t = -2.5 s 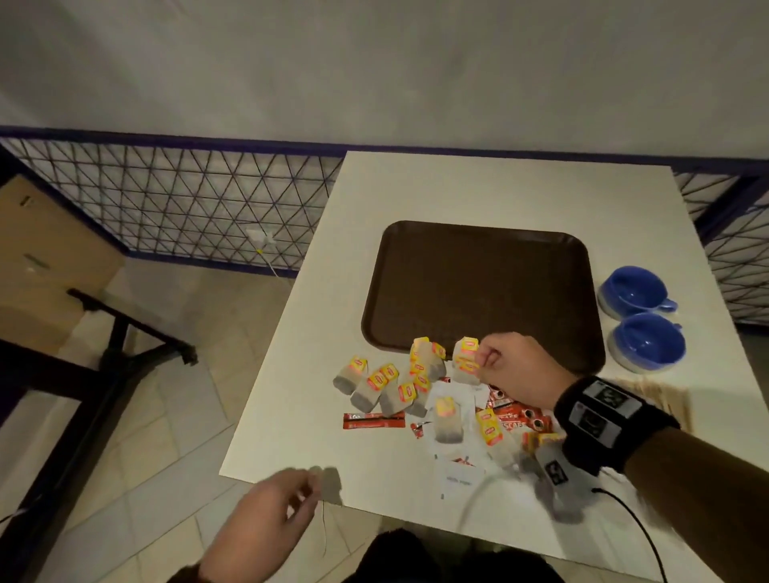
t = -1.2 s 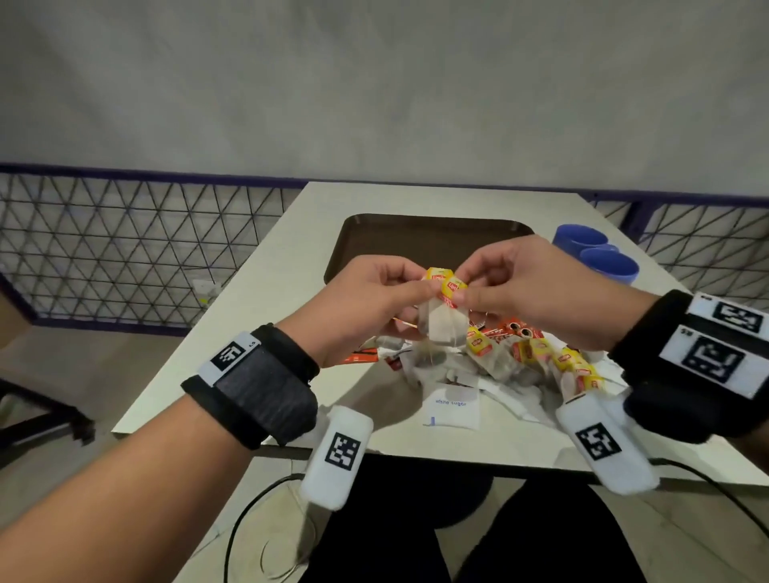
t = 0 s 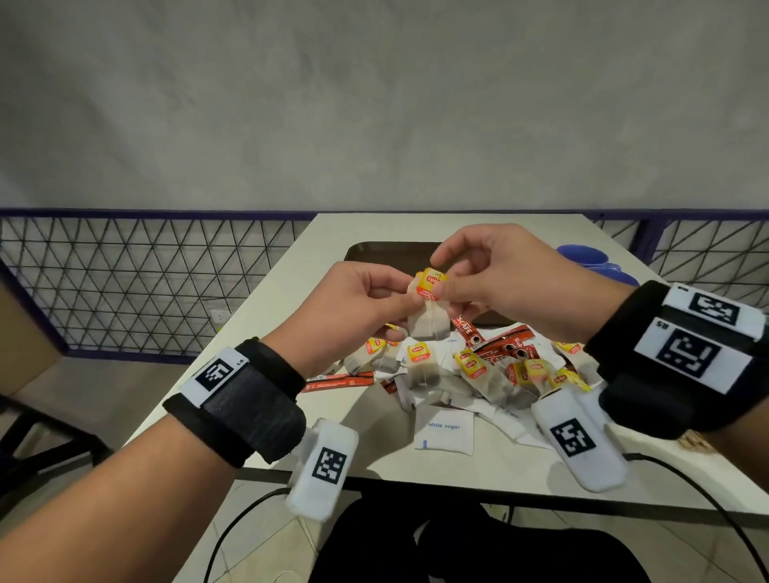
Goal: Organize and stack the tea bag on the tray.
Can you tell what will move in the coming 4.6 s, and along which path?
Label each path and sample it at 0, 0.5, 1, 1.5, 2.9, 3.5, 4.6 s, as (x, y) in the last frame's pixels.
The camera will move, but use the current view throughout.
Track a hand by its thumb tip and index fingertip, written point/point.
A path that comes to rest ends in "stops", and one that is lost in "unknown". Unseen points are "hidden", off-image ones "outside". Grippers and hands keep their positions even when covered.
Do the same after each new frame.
tea bag with yellow tag: (428, 305) (426, 319) (394, 262) hidden (365, 246) stops
tea bag with yellow tag: hidden hidden (436, 315) (436, 315) (436, 315) (419, 321) (421, 376)
left hand: (421, 302)/(429, 295) (404, 324)/(410, 306) (289, 369)/(285, 361) unknown
right hand: (428, 290)/(433, 268) (418, 306)/(417, 301) (378, 241)/(378, 235) unknown

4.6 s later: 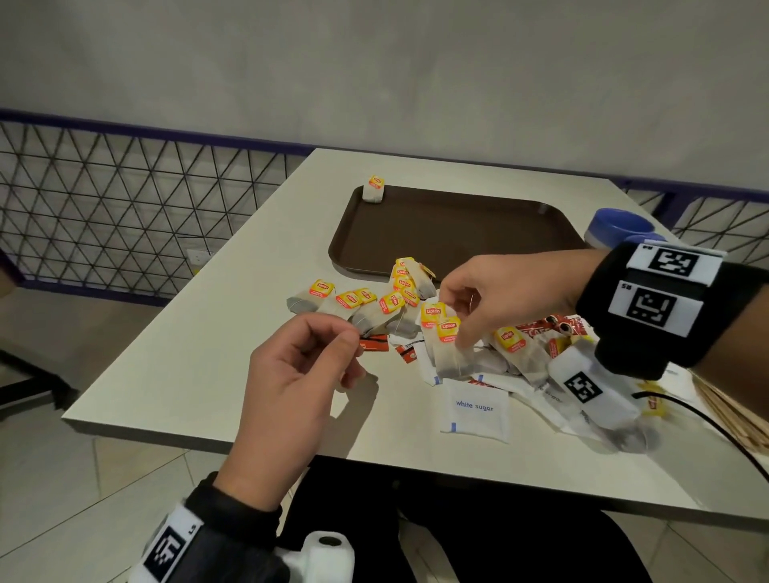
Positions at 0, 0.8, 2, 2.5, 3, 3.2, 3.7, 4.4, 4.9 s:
tea bag with yellow tag: (452, 346) (376, 340) hidden hidden hidden (360, 200) stops
tea bag with yellow tag: (433, 328) (368, 328) hidden hidden hidden (359, 196) stops
tea bag with yellow tag: (340, 307) (340, 307) (340, 307) (340, 307) (340, 307) (340, 307) (336, 301) (390, 302) (375, 308)
left hand: (348, 338)/(358, 341) (366, 332)/(374, 355) unknown
right hand: (449, 345)/(454, 326) (369, 341)/(361, 335) unknown

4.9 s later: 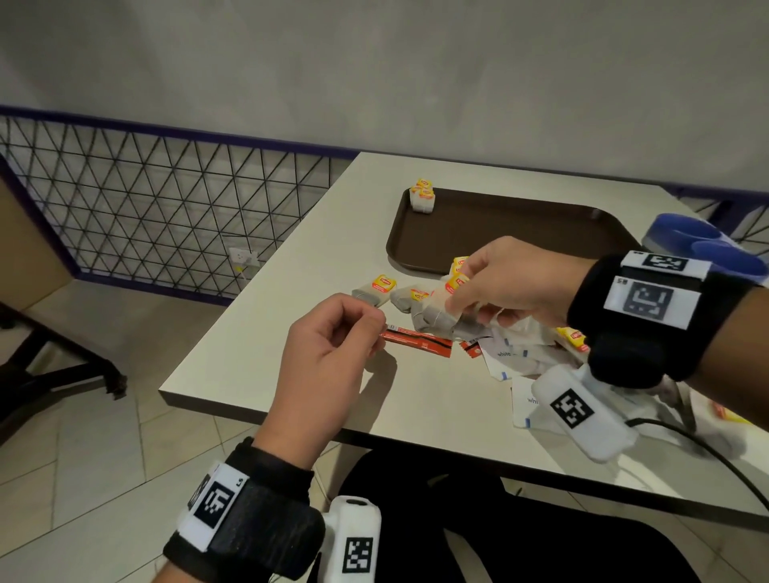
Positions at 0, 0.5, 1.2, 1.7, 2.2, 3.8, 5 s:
tea bag with yellow tag: (442, 303) (414, 300) (403, 310) (385, 311) (388, 308) hidden hidden
tea bag with yellow tag: (436, 315) (407, 305) (407, 305) (416, 298) (391, 309) hidden hidden
left hand: (375, 316)/(384, 332) (370, 304)/(393, 296) (389, 324)/(391, 302) (362, 315)/(370, 281) (395, 332)/(373, 280) unknown
right hand: (446, 312)/(453, 307) (414, 308)/(412, 297) (408, 280)/(408, 280) (421, 285)/(413, 283) (390, 295)/(389, 290) unknown

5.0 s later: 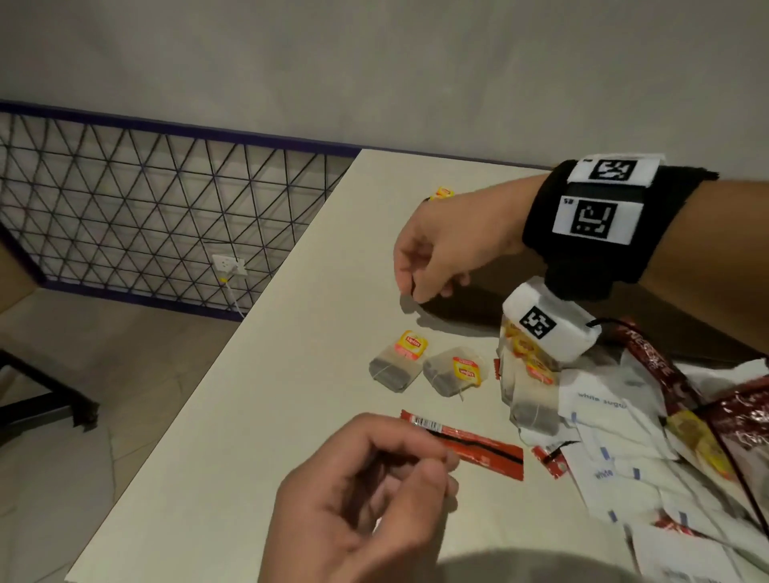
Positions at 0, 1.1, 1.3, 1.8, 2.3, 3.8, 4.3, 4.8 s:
tea bag with yellow tag: (452, 371) (431, 398) (438, 410) (586, 485) (566, 477) (574, 514) (579, 507) (507, 464)
left hand: (472, 516)/(480, 509) (404, 430)/(394, 386) (442, 477)/(453, 452) (647, 561)/(653, 555) (617, 535)/(616, 528) (650, 553)/(646, 529) outside/(648, 529) (577, 526)/(571, 491)
right hand: (417, 299)/(411, 291) (452, 450)/(428, 417) (489, 466)/(452, 412) (709, 553)/(711, 519) (727, 523)/(731, 505) outside outside outside

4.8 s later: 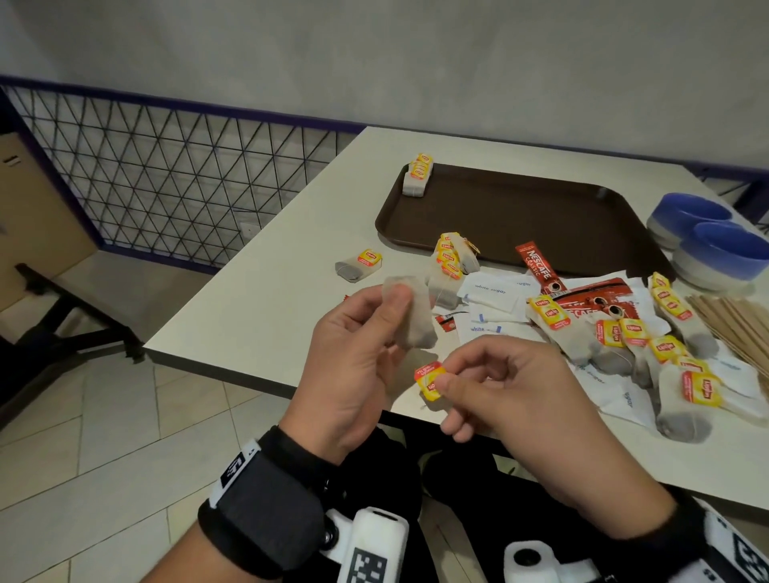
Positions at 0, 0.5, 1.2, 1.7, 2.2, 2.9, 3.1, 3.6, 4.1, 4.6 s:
tea bag with yellow tag: (410, 314) (384, 306) (397, 315) (439, 341) (435, 354) (435, 332) (439, 327) (441, 320) (451, 320) (450, 323)
left hand: (402, 293)/(416, 294) (377, 276)/(392, 284) (396, 288)/(410, 297) (435, 321)/(452, 335) (429, 309)/(458, 344) (431, 327)/(427, 289) (436, 336)/(424, 314) (455, 333)/(447, 318) (441, 332)/(447, 335) (439, 327)/(452, 331)
right hand: (438, 379)/(442, 377) (448, 357)/(446, 354) (463, 313)/(456, 310) (465, 305)/(443, 300) (465, 321)/(447, 318) (463, 330)/(461, 326) (462, 322)/(463, 321) (465, 314)/(467, 306) (460, 312)/(462, 305) (452, 310)/(453, 307)

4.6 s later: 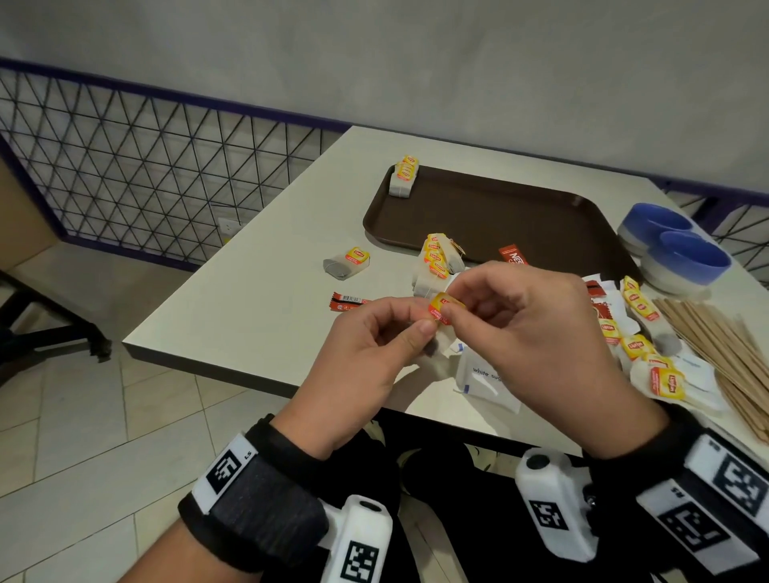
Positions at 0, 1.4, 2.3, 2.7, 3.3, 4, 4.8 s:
tea bag with yellow tag: (441, 320) (432, 328) (312, 275) (313, 276) (324, 282) (325, 286) (329, 260)
tea bag with yellow tag: (347, 263) (347, 263) (349, 256) (350, 254) (335, 272) (332, 286) (331, 257)
left hand: (429, 324)/(442, 328) (423, 316)/(437, 308) (299, 267)/(319, 269) (305, 268)/(319, 268) (315, 270)/(325, 273) (318, 279)/(333, 279) (301, 275)/(300, 250)
right hand: (443, 307)/(444, 304) (443, 308)/(437, 289) (351, 250)/(367, 252) (350, 263)/(360, 260) (323, 271)/(314, 238) (312, 279)/(307, 245) (341, 244)/(343, 249)

